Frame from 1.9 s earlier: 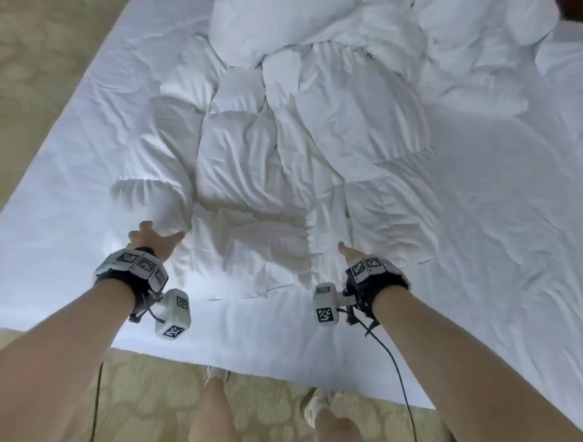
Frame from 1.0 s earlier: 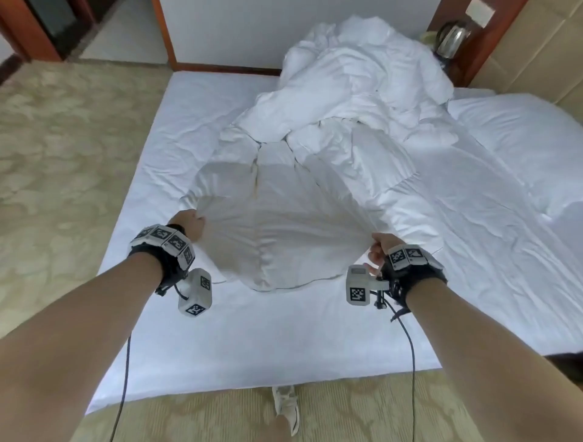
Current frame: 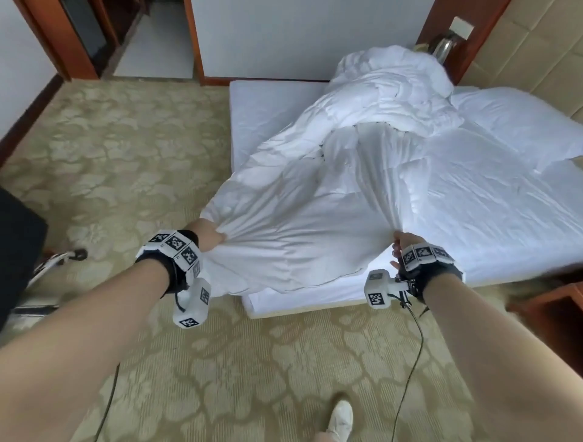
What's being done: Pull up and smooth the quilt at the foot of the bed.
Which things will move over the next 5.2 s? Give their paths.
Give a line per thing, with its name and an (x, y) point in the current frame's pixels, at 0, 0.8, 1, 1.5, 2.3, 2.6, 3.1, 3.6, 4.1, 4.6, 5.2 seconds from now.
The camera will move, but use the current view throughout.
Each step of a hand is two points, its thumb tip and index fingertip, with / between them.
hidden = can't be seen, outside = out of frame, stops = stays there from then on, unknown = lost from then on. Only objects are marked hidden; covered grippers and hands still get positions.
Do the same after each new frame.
white quilt: (342, 169) (350, 167) (350, 167) (350, 167) (366, 134) (363, 129) (348, 111) (313, 76) (290, 53) (294, 66) (328, 107)
left hand: (224, 234)/(214, 230) (206, 87)/(201, 88) (202, 72)/(197, 76) (244, 51)/(239, 52) (309, 81)/(309, 85) (329, 74)/(327, 81) (334, 60)/(333, 62) (280, 39)/(284, 40) (235, 38)/(238, 41) (280, 35)/(287, 38) (314, 73)/(319, 74)
right hand: (392, 234)/(393, 239) (320, 103)/(311, 107) (303, 81)/(300, 90) (311, 74)/(305, 81) (349, 85)/(370, 95) (339, 85)/(346, 91) (310, 68)/(312, 73) (302, 51)/(303, 65) (283, 34)/(293, 55) (299, 55)/(301, 71) (342, 96)/(348, 114)

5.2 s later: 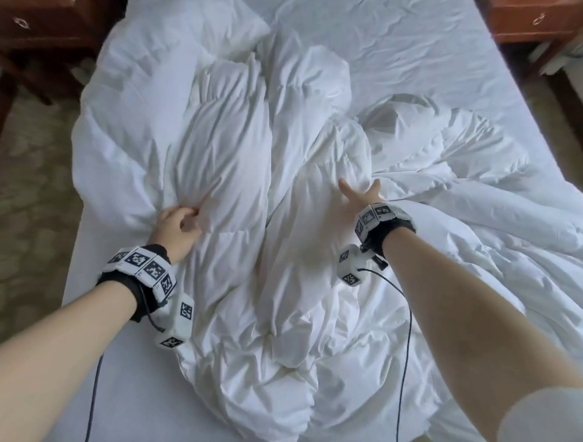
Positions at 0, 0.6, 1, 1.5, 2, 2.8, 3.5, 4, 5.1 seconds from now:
white quilt: (310, 214) (305, 225) (273, 262) (225, 254) (220, 244) (246, 240) (246, 240) (263, 217) (194, 194)
left hand: (198, 228)/(194, 212) (131, 150)/(151, 159) (38, 278)/(58, 248) outside outside outside outside outside (115, 14)/(139, 22)
right hand: (338, 180)/(378, 181) (184, 215)/(176, 204) (21, 347)/(20, 339) (114, 319)/(194, 328) outside outside (42, 97)/(92, 112) (150, 52)/(189, 75) (91, 15)/outside

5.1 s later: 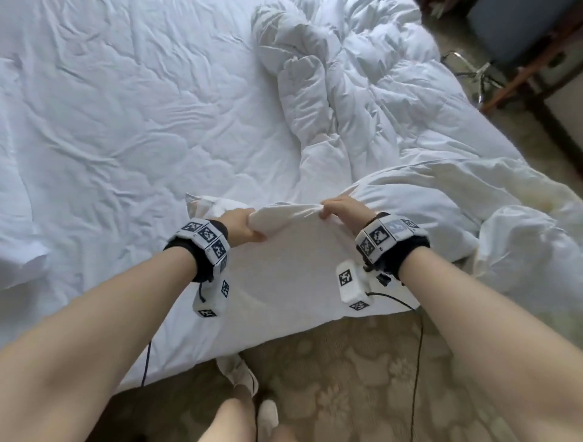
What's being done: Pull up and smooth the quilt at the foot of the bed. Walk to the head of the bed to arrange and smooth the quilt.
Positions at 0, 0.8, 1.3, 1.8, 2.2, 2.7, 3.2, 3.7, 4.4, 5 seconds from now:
white quilt: (383, 173) (330, 194) (340, 172) (340, 172) (340, 172) (340, 172) (338, 171) (388, 160) (235, 171) (235, 171)
left hand: (264, 237)/(258, 219) outside outside outside (355, 215)/(349, 212) (436, 195)/(417, 181) (421, 205)/(402, 198) (525, 195)/(503, 191) outside outside
right hand: (320, 214)/(321, 214) outside outside (178, 261)/(174, 277) (494, 266)/(500, 274) (518, 238)/(514, 243) (478, 220)/(472, 227) outside outside outside

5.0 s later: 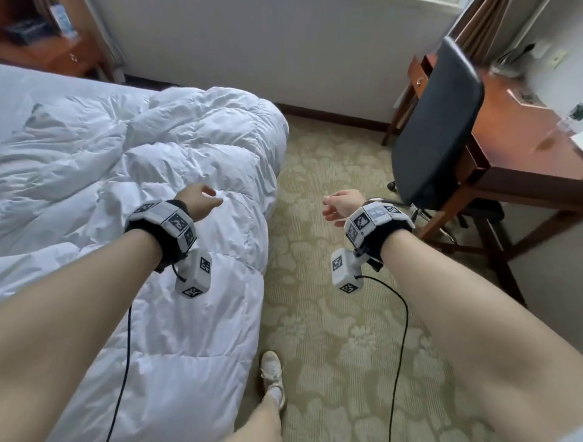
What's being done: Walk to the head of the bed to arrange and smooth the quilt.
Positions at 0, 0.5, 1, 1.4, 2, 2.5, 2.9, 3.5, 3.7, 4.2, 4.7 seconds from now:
white quilt: (137, 237) (137, 237) (137, 237) (137, 237) (137, 237) (137, 237) (137, 237) (137, 237) (137, 237) (128, 131) (97, 89)
left hand: (221, 200)/(214, 197) (261, 92)/(255, 94) (265, 43)/(259, 45) (252, 17)/(249, 21) outside outside (122, 31)/(119, 36) (103, 79)/(112, 94) (85, 94)/(96, 108) (96, 93)/(90, 89) (66, 39)/(65, 43)
right hand: (324, 198)/(324, 201) (339, 89)/(338, 93) (314, 37)/(314, 39) (291, 8)/(292, 10) outside outside (106, 12)/(113, 12) (70, 64)/(80, 74) (60, 82)/(71, 91) (61, 96)/(69, 105) (31, 59)/(41, 61)

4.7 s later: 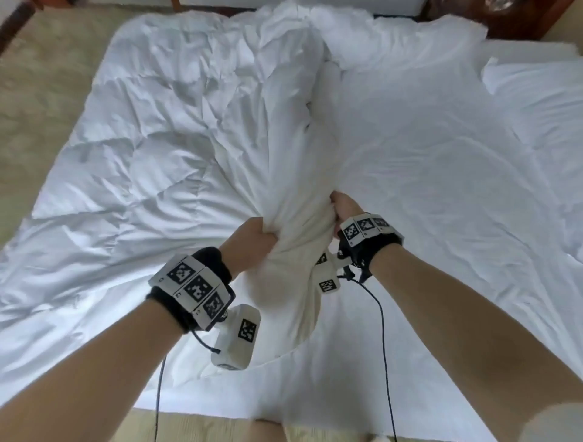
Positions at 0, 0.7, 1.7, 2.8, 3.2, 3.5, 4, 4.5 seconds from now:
white quilt: (200, 164) (350, 217) (339, 245) (258, 207) (263, 214) (346, 200) outside (291, 166)
left hand: (272, 236)/(283, 241) (490, 342)/(461, 326) (391, 302)/(381, 274) (264, 284)/(261, 284) (290, 283)/(287, 283) (413, 261)/(401, 253) outside outside
right hand: (324, 193)/(311, 198) outside (522, 288)/(527, 284) (394, 239)/(410, 237) (387, 225)/(384, 233) outside outside outside

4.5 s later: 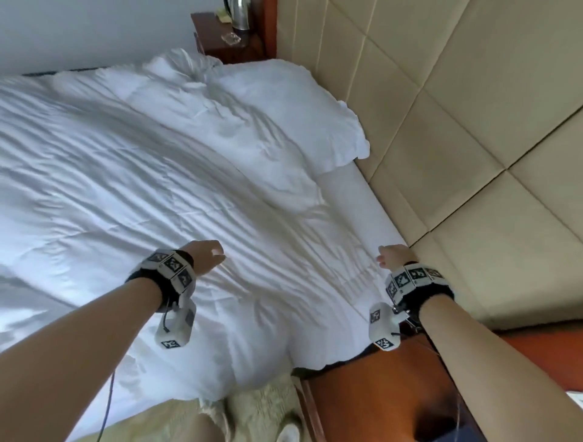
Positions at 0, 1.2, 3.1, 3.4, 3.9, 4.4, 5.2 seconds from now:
white quilt: (155, 210) (155, 210) outside outside (247, 205) stops
left hand: (223, 255)/(220, 254) outside outside outside outside outside outside
right hand: (379, 249)/(375, 256) outside outside outside outside outside outside

